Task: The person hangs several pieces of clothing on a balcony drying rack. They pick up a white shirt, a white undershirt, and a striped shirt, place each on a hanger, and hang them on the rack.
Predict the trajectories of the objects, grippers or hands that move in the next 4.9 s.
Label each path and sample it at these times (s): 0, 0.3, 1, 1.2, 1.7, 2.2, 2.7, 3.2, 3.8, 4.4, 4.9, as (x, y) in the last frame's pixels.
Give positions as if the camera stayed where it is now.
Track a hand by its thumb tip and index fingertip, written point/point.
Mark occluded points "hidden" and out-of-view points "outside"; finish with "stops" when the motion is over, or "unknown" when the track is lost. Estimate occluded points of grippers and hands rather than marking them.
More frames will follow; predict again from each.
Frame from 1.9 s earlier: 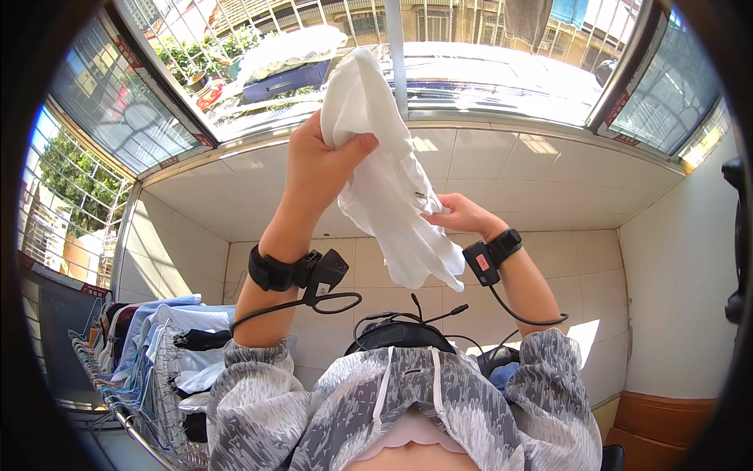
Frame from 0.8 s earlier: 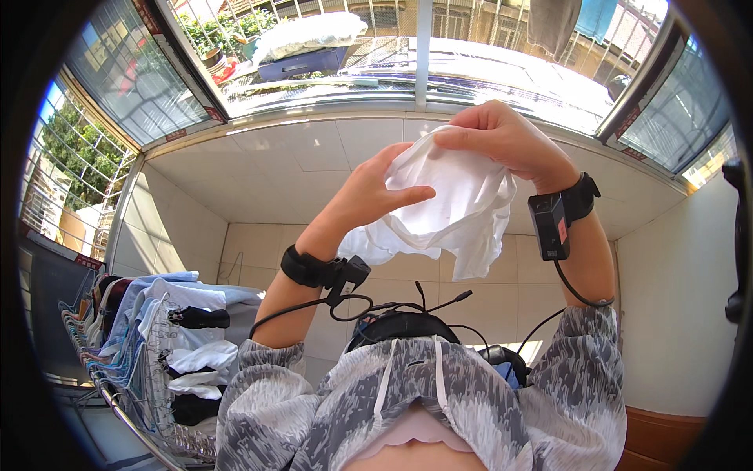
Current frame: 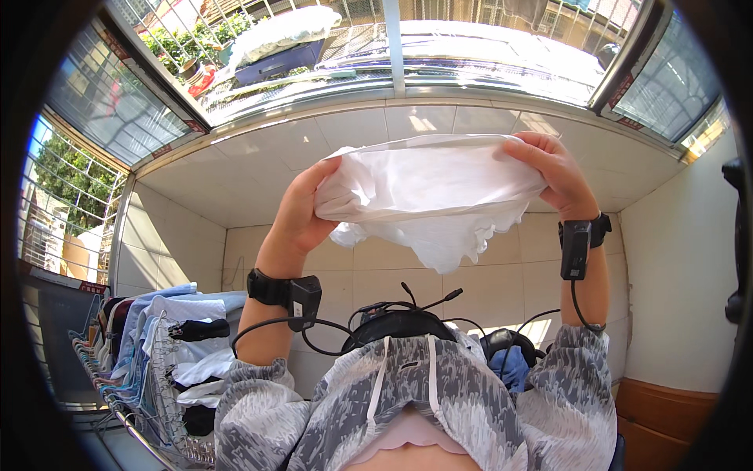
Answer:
white T-shirt: (429, 194) (416, 215) (433, 238) (450, 247) (424, 248) (365, 263) (354, 266) (352, 257) (376, 245) (386, 242) (390, 240)
left hand: (332, 158)/(353, 159) (333, 172)/(351, 164) (346, 202)/(372, 215) (370, 241)/(399, 235) (367, 255)/(377, 245) (292, 238)/(325, 229) (253, 241)/(297, 227) (306, 243)/(319, 225) (343, 243)/(338, 229) (361, 246)/(355, 236) (369, 269)/(373, 243)
right hand: (509, 142)/(496, 147) (497, 180)/(478, 170) (502, 177)/(477, 178) (511, 189)/(486, 174) (468, 185)/(452, 187) (433, 223)/(412, 234) (415, 228)/(400, 241) (400, 256)/(390, 218) (384, 230)/(380, 223) (422, 209)/(397, 212) (409, 230)/(392, 226)

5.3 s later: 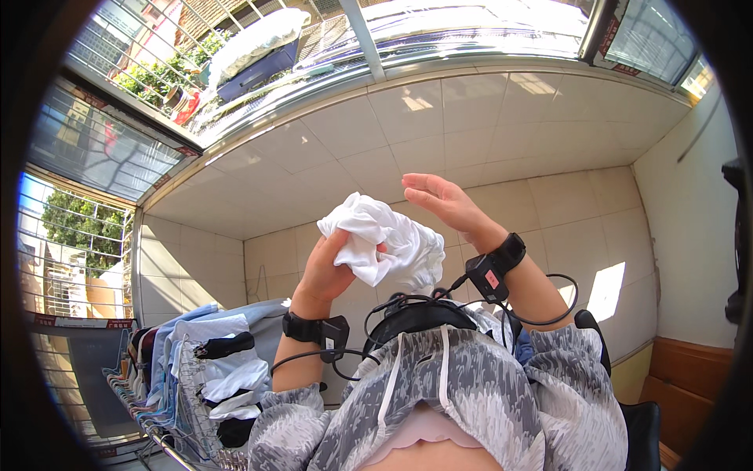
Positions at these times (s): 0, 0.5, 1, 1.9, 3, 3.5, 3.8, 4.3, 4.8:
white T-shirt: (386, 241) (399, 210) (463, 189) (372, 238) (366, 229) (372, 185) (374, 182) (408, 203) (436, 210)
left hand: (344, 227)/(364, 216) (345, 247)/(330, 228) (303, 225)/(327, 216) (317, 234)/(333, 227) (334, 225)/(335, 214) (341, 161)/(359, 164) (350, 161)/(373, 167) (461, 229)/(454, 236) (494, 274)/(489, 253)
right hand: (406, 199)/(397, 186) (467, 154)/(433, 148) (586, 112)/(569, 100) (389, 192)/(386, 204) (383, 184)/(375, 187) (435, 161)/(423, 165) (373, 238)/(367, 238) (391, 213)/(374, 204) (429, 205)/(409, 195)

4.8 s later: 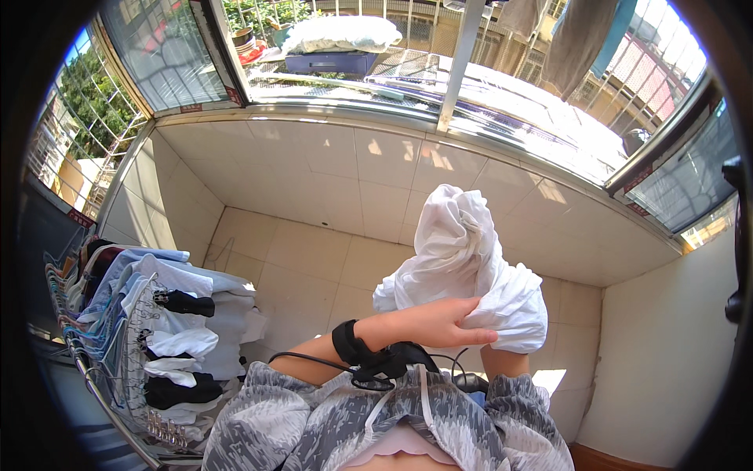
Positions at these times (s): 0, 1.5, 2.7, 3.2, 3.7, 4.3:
white T-shirt: (461, 268) (404, 249) (364, 200) (380, 173) (330, 177) (323, 179)
left hand: (495, 335)/(488, 318) (387, 244)/(368, 227) (266, 194)/(269, 177) (219, 105)/(228, 97) (153, 103)/(162, 102) (188, 142)/(187, 138)
right hand: (455, 262)/(437, 246) (408, 199)/(399, 195) (465, 212)/(454, 197) (519, 93)/(505, 84) (511, 71)/(500, 67) (439, 80)/(433, 79)

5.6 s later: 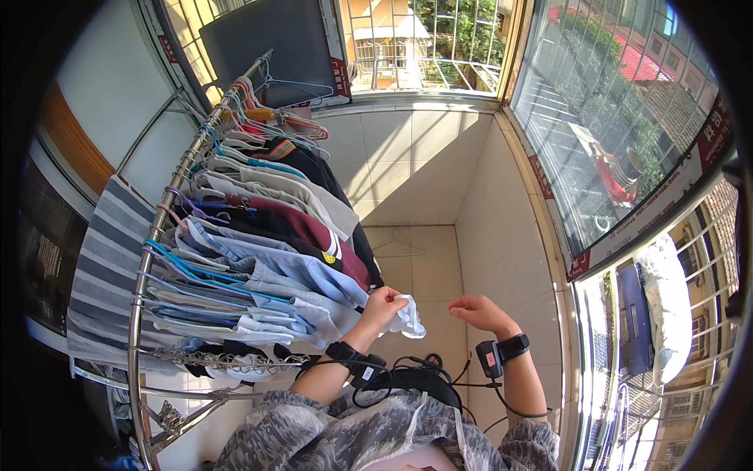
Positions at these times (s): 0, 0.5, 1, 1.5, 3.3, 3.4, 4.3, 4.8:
white T-shirt: (406, 317) (417, 276) (400, 228) (356, 201) (483, 307) (492, 316) (581, 448) (531, 403)
pale blue wire hanger: hidden (262, 143) (262, 143) (262, 143) (549, 354) (549, 369) (571, 449) (561, 415)
bunch of empty colored hangers: (273, 120) (273, 120) (272, 107) (277, 85) (291, 105) stops
left hand: (406, 297)/(402, 298) (416, 239)/(419, 250) (403, 205)/(403, 207) (375, 192)/(377, 204) (502, 269)/(493, 278) (518, 284)/(509, 293) (647, 412)/(639, 420) (573, 319)/(573, 313)
right hand: (454, 310)/(452, 308) (404, 190)/(395, 191) (296, 145)/(297, 141) (310, 107)/(311, 103) (544, 364)/(541, 360) (552, 397)/(552, 389) (553, 466)/(569, 463) (562, 433)/(566, 425)

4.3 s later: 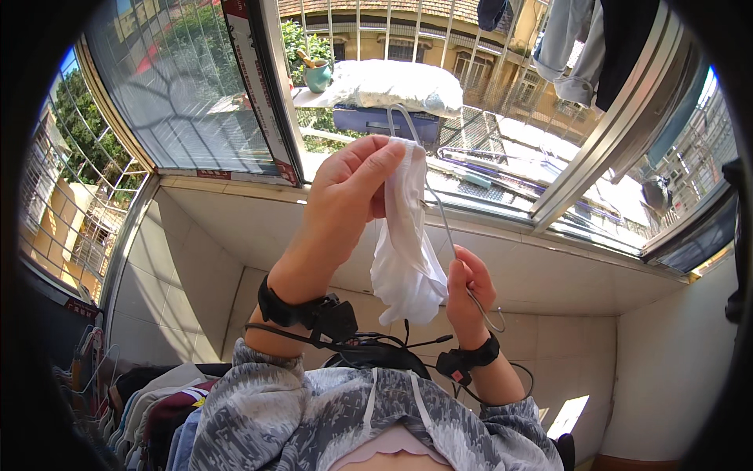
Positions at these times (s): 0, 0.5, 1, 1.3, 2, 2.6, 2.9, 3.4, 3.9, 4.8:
white T-shirt: (406, 241) (371, 273) (395, 296) (387, 274) (365, 281) (388, 275) (388, 271) (375, 261) (355, 281) (308, 201)
pale blue wire hanger: (447, 235) (396, 244) (398, 261) (456, 234) (439, 244) (357, 207) (351, 211) (309, 208) (302, 233) (292, 210)
pale green forked clothes pole: (435, 165) (435, 165) (435, 165) (435, 165) (435, 165) (435, 165) (435, 165) (435, 165) (435, 165) (372, 144)
left hand: (393, 148)/(410, 157) (306, 206)/(305, 203) (375, 249)/(375, 229) (334, 239)/(332, 220) (283, 219)/(273, 207) (334, 208)/(343, 201) (327, 212)/(336, 198) (283, 213)/(289, 199) (283, 236)/(288, 226) (280, 209)/(279, 194)
right hand: (457, 260)/(461, 242) (415, 247)/(412, 239) (417, 264)/(414, 258) (480, 237)/(472, 229) (456, 246)/(448, 237) (483, 225)/(478, 218) (517, 223)/(503, 214) (512, 213)/(504, 208) (453, 244)/(443, 244) (410, 164)/(414, 160)

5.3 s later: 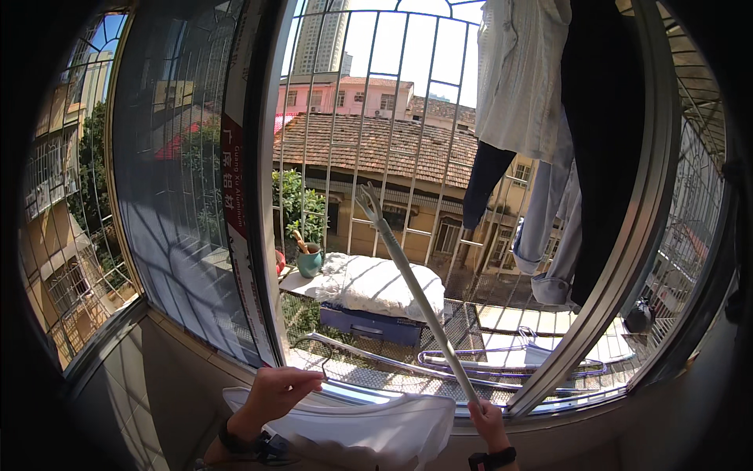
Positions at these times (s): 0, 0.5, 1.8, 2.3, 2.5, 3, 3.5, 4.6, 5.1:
white T-shirt: (359, 430) (436, 390) (478, 197) (465, 81) (457, 24) (437, 33) (463, 136) hidden hidden
pale blue wire hanger: (327, 386) (440, 246) outside outside outside hidden hidden hidden hidden
pale green forked clothes pole: (421, 300) (465, 373) (514, 207) (520, 106) (500, 49) (471, 53) (351, 305) hidden hidden
left hand: (317, 385)/(321, 374) (427, 247)/(428, 238) (524, 319)/(524, 315) (460, 387)/(475, 310) (377, 424)/(404, 372) (314, 406)/(329, 371) (308, 426)/(323, 409) outside outside
right hand: (466, 406)/(471, 416) outside (442, 425)/(443, 427) (505, 298)/(493, 319) (504, 178)/(496, 206) (470, 139)/(466, 166) (398, 360)/(412, 367) unknown

